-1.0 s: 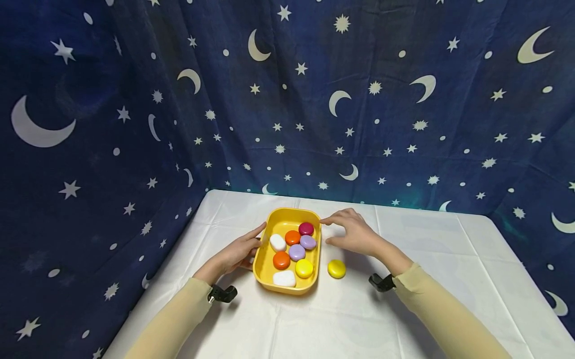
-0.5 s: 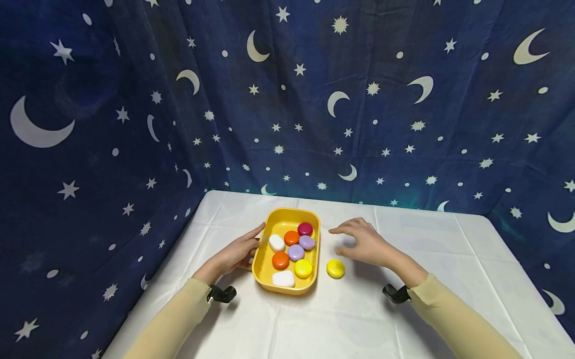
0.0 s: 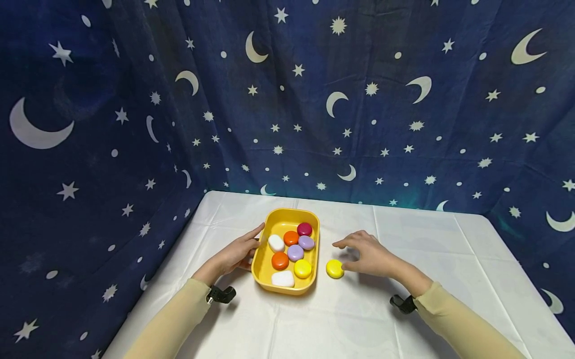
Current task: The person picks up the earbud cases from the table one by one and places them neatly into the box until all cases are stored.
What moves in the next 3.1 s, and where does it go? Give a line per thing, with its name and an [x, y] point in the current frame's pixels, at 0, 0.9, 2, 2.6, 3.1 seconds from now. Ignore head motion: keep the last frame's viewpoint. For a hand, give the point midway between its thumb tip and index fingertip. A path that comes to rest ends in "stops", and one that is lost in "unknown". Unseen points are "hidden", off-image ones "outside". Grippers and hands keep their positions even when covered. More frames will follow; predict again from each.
round yellow earbud case: [334, 268] [334, 268] [335, 268] [338, 260] [331, 238]
right hand: [340, 258] [337, 271] [335, 272] [340, 263] [333, 242]

